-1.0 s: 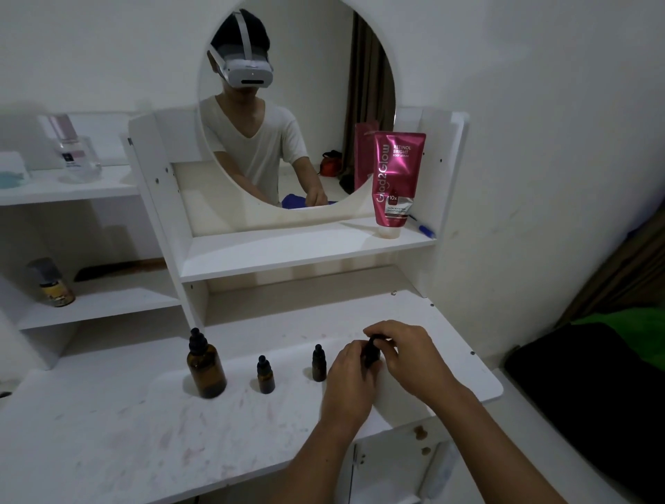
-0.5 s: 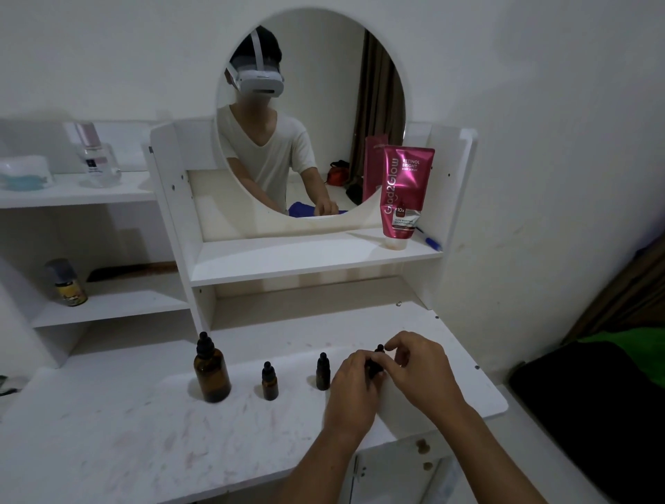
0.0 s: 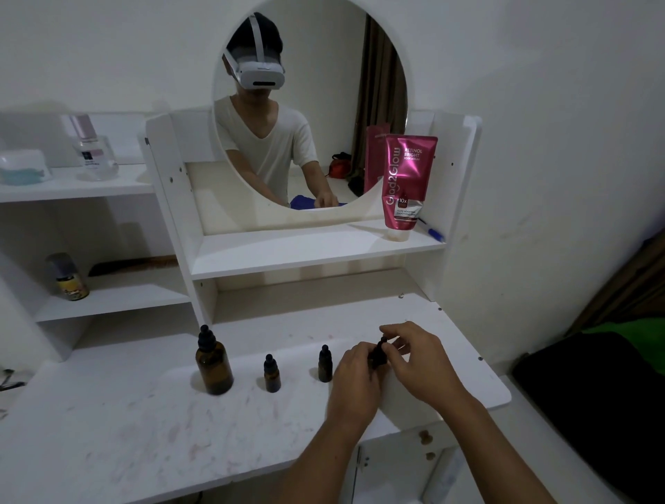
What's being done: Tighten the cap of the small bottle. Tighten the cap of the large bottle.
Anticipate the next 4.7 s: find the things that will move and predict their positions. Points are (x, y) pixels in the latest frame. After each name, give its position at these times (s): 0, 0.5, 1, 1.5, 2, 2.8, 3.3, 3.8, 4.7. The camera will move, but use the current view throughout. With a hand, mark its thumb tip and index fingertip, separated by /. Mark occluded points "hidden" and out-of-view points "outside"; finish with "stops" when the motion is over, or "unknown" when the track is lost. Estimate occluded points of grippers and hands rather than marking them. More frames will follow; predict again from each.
left hand: (380, 361)/(385, 354) (377, 360)/(380, 356) (380, 380)/(362, 347) (242, 416)/(244, 406) (216, 383)/(205, 359) (213, 380)/(209, 366) (213, 380)/(208, 367) (215, 379)/(209, 364) (218, 380)/(209, 363)
right hand: (384, 345)/(379, 330) (383, 346)/(382, 346) (380, 350)/(392, 327) (259, 346)/(259, 324) (212, 338)/(207, 320) (195, 339)/(212, 338) (190, 348)/(207, 324) (191, 344)/(207, 331) (200, 340)/(215, 329)

